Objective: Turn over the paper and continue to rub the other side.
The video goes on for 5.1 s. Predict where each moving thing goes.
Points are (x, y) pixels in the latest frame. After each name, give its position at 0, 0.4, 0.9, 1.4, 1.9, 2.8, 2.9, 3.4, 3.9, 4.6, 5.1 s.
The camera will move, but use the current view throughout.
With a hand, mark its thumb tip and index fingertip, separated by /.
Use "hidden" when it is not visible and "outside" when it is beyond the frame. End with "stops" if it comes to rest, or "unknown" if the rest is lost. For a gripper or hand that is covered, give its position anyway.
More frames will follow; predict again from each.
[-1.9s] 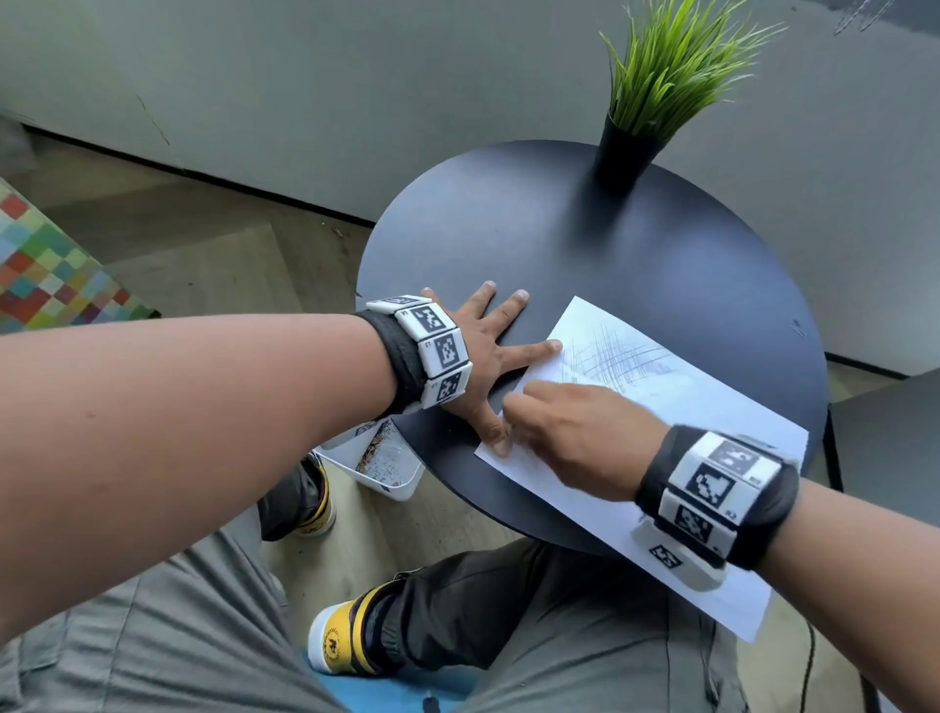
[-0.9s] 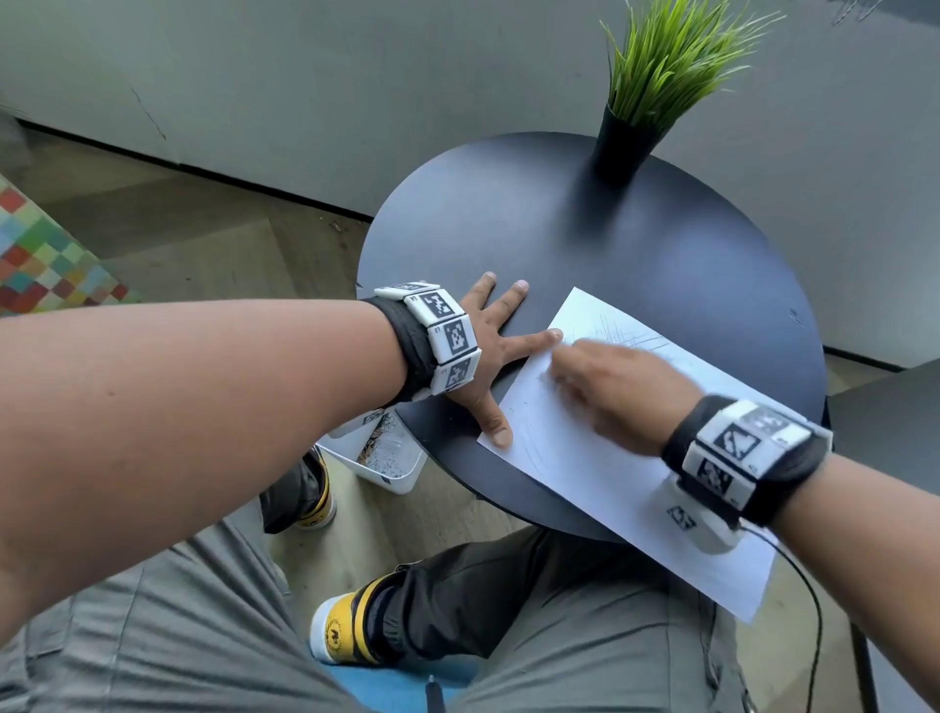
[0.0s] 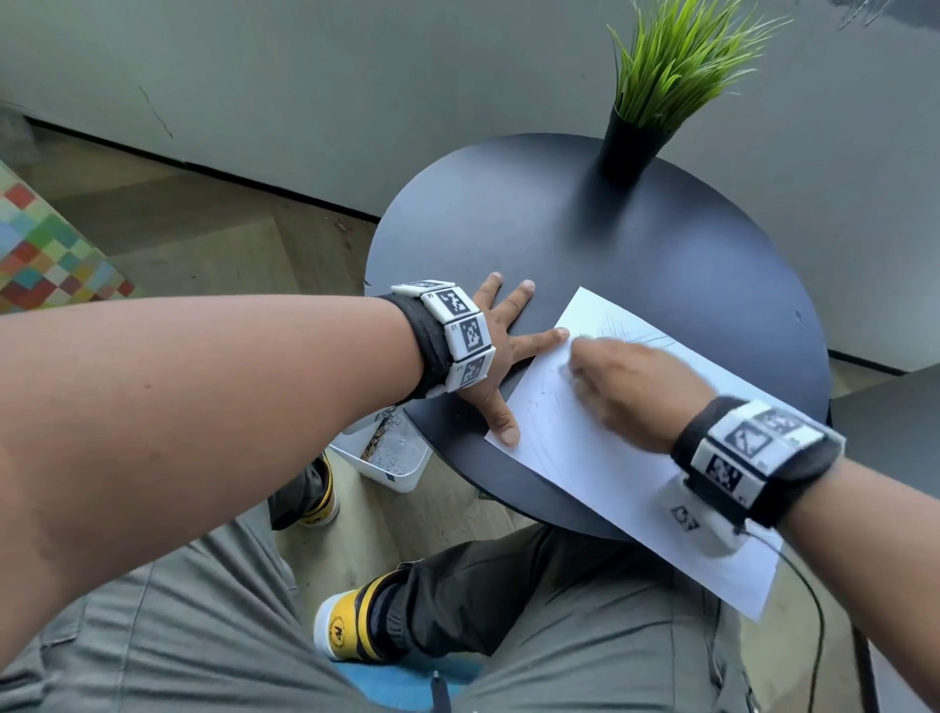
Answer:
small white eraser: hidden hidden hidden hidden (553, 373) (543, 391) (543, 391) (546, 391) (525, 418) (604, 341) (580, 357)
right hand: (579, 379)/(582, 375) (576, 394)/(571, 390) (570, 406)/(578, 405) (542, 429)/(549, 429) (570, 376)/(561, 369) (562, 402)/(560, 398) (549, 444)/(551, 443) (558, 398)/(563, 396) (549, 421)/(541, 419) (609, 332)/(623, 340) (575, 353)/(586, 355)

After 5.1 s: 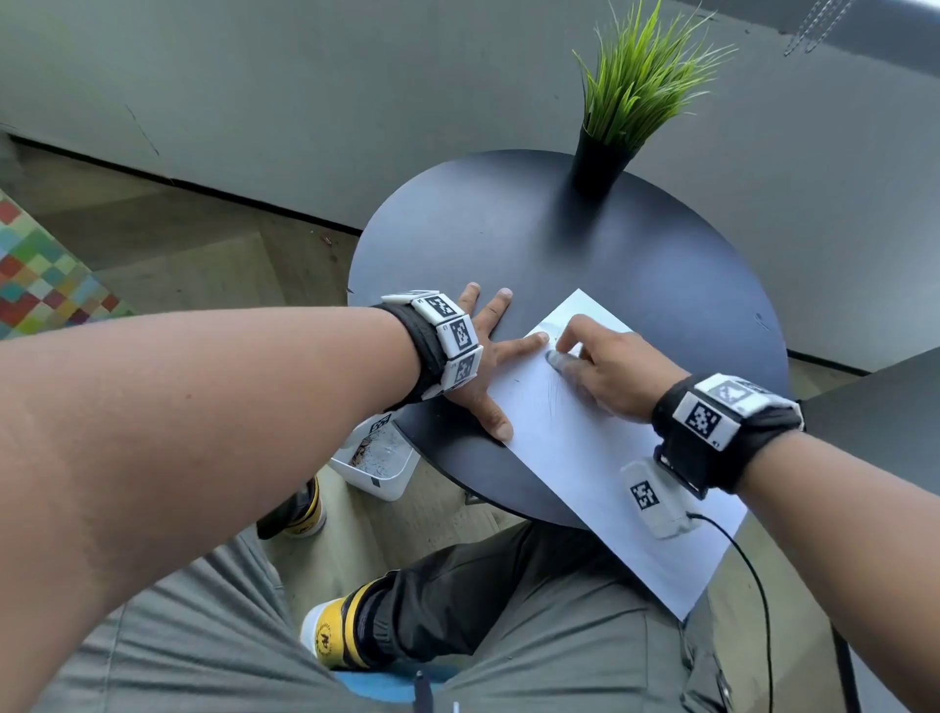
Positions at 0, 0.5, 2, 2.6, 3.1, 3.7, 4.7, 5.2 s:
white paper sheet with pencil marks: (623, 431) (624, 433) (622, 436) (605, 471) (596, 477) stops
small white eraser: (554, 357) (514, 413) (518, 429) (566, 367) (520, 413) (548, 382) (531, 388) (525, 416)
left hand: (516, 439)/(546, 326) (512, 442)/(546, 327) (511, 445)/(547, 329) (494, 440)/(550, 339) (513, 450)/(553, 334) stops
right hand: (548, 353)/(559, 356) (528, 417)/(529, 415) (527, 432)/(527, 430) (563, 362)/(581, 369) (521, 414)/(547, 414) (547, 380)/(558, 383) (538, 390)/(539, 390) (530, 414)/(535, 414)

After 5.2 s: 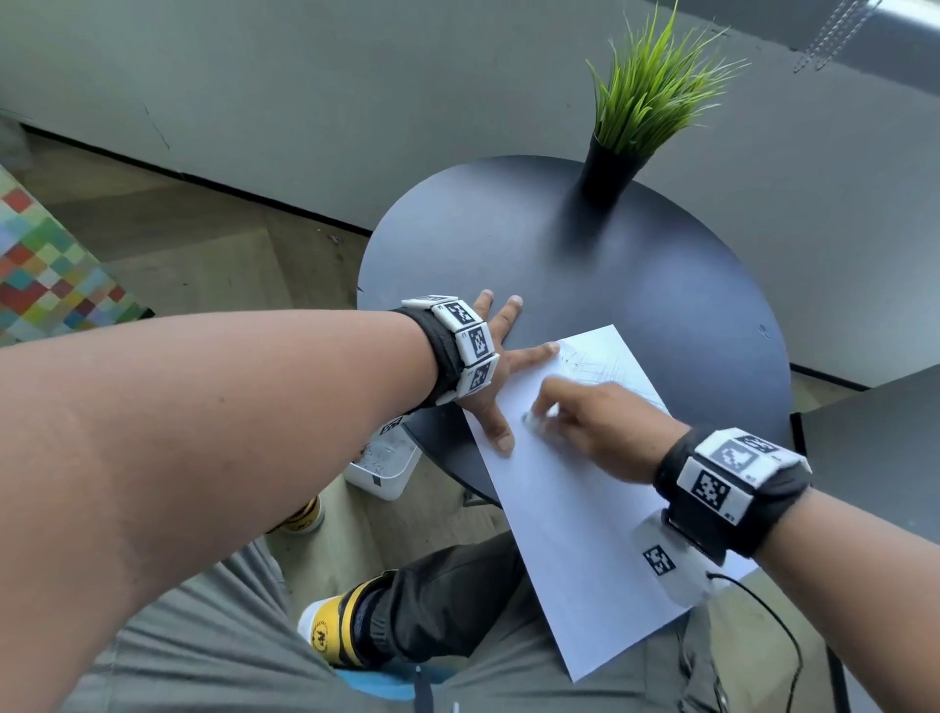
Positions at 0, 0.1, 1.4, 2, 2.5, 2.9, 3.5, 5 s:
white paper sheet with pencil marks: (595, 482) (596, 482) (573, 491) (572, 493) (570, 495) (571, 493) (569, 495) (556, 511)
small white eraser: (530, 419) (551, 386) (527, 423) (550, 381) (518, 415) (536, 410) (526, 434) (573, 402)
left hand: (517, 454)/(560, 338) (517, 454)/(558, 338) (515, 461)/(554, 339) (510, 464)/(552, 338) (511, 466)/(555, 338) (511, 466)/(555, 338) (508, 466)/(554, 340) (512, 478)/(543, 350)
right hand: (535, 417)/(541, 417) (552, 383)/(562, 387) (536, 430)/(539, 426) (555, 381)/(561, 380) (526, 419)/(529, 415) (541, 412)/(546, 411) (535, 438)/(539, 437) (578, 407)/(592, 411)

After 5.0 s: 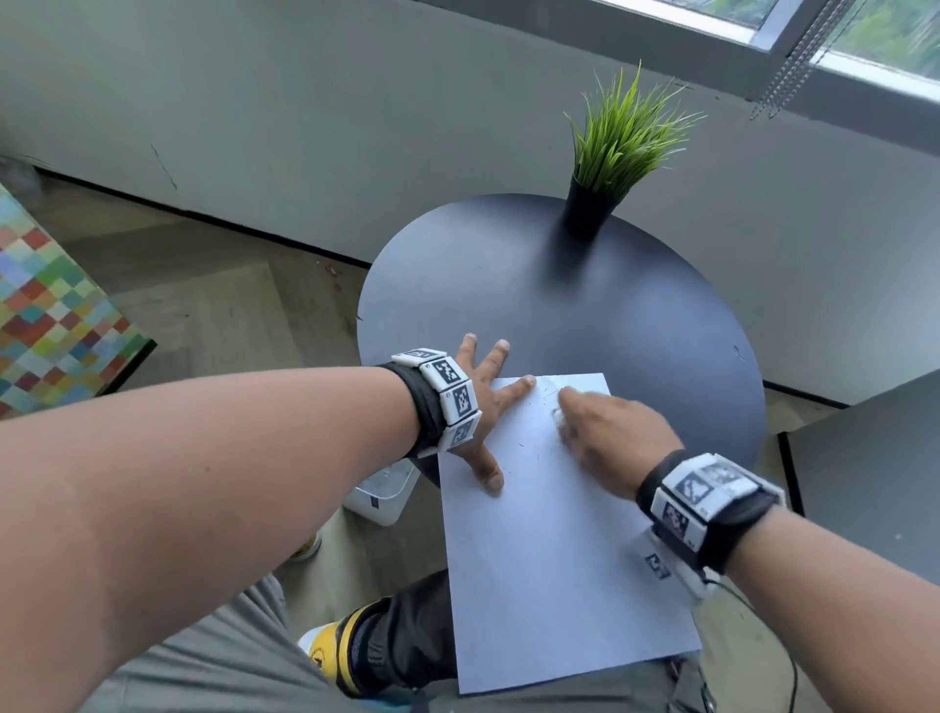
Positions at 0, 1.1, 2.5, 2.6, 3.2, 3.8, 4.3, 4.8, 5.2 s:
small white eraser: (560, 418) (514, 474) (606, 408) (606, 403) (605, 402) (561, 421) (572, 408) (532, 455) (548, 448)
left hand: (504, 490)/(531, 370) (505, 489)/(528, 367) (504, 490)/(539, 384) (517, 496)/(540, 389) (514, 505)/(546, 386) (497, 502)/(550, 385) stops
right hand: (565, 423)/(578, 425) (535, 499)/(535, 493) (617, 408)/(622, 418) (614, 402)/(616, 409) (608, 396)/(619, 404) (564, 423)/(566, 425) (575, 408)/(578, 408) (553, 460)/(540, 459) (565, 448)/(555, 447)

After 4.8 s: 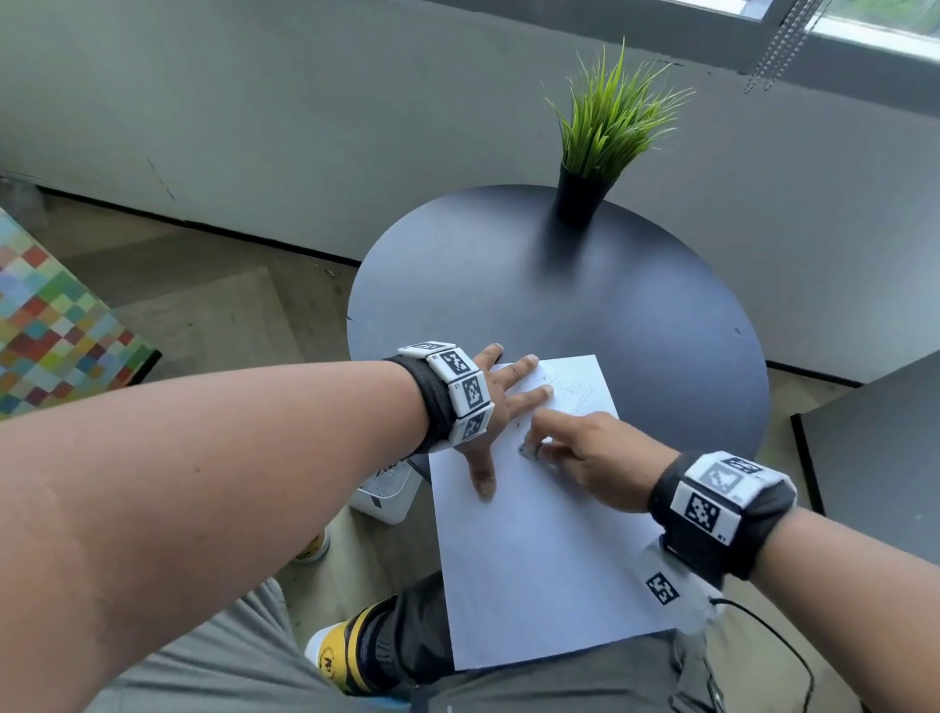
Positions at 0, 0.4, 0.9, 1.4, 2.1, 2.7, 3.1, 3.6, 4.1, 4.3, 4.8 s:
small white eraser: (526, 450) (543, 442) (545, 439) hidden hidden (569, 417) (567, 419) (565, 421) (572, 418) (575, 417) (551, 456)
left hand: (489, 496)/(547, 384) (490, 495)/(548, 382) (529, 498)/(545, 390) (527, 498)/(543, 383) (526, 498)/(547, 383) (527, 500)/(548, 383) (526, 500)/(545, 383) (530, 498)/(552, 383) stops
right hand: (548, 454)/(534, 453) (560, 441)/(550, 441) (553, 444)/(554, 439) (545, 455)/(550, 446) (563, 464)/(544, 454) (572, 424)/(587, 419) (561, 457)/(548, 440) (579, 432)/(577, 419) (561, 452)/(554, 430) (581, 421)/(592, 418) (565, 469)/(573, 462)

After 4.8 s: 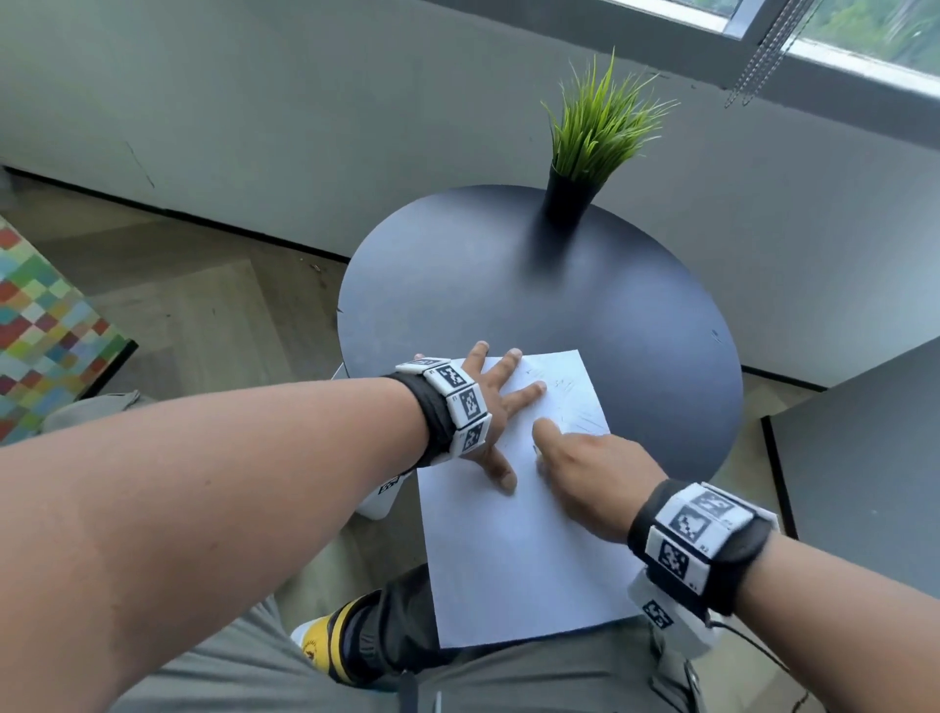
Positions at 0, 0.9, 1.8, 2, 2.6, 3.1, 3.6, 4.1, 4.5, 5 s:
white paper sheet with pencil marks: (523, 491) (463, 457) (475, 410) (477, 411) (477, 410) (474, 411) (477, 410) (475, 413) (456, 409) (454, 411)
small white eraser: (538, 448) (533, 425) (493, 448) (539, 399) (545, 413) (506, 473) (554, 416) (504, 438) (557, 416) (536, 418)
left hand: (519, 487)/(541, 378) (472, 479)/(523, 394) (482, 492)/(515, 370) (484, 487)/(522, 372) (486, 488)/(538, 385) (484, 491)/(537, 386) (485, 490)/(539, 386) (474, 493)/(529, 386) (505, 474)/(520, 384) (493, 483)/(532, 379)
right hand: (551, 461)/(559, 453) (532, 422)/(542, 418) (504, 449)/(509, 446) (540, 398)/(550, 399) (545, 416)/(557, 415) (519, 478)/(520, 475) (560, 415)/(568, 416) (513, 452)/(517, 443) (558, 415)/(573, 420) (541, 420)/(549, 418)

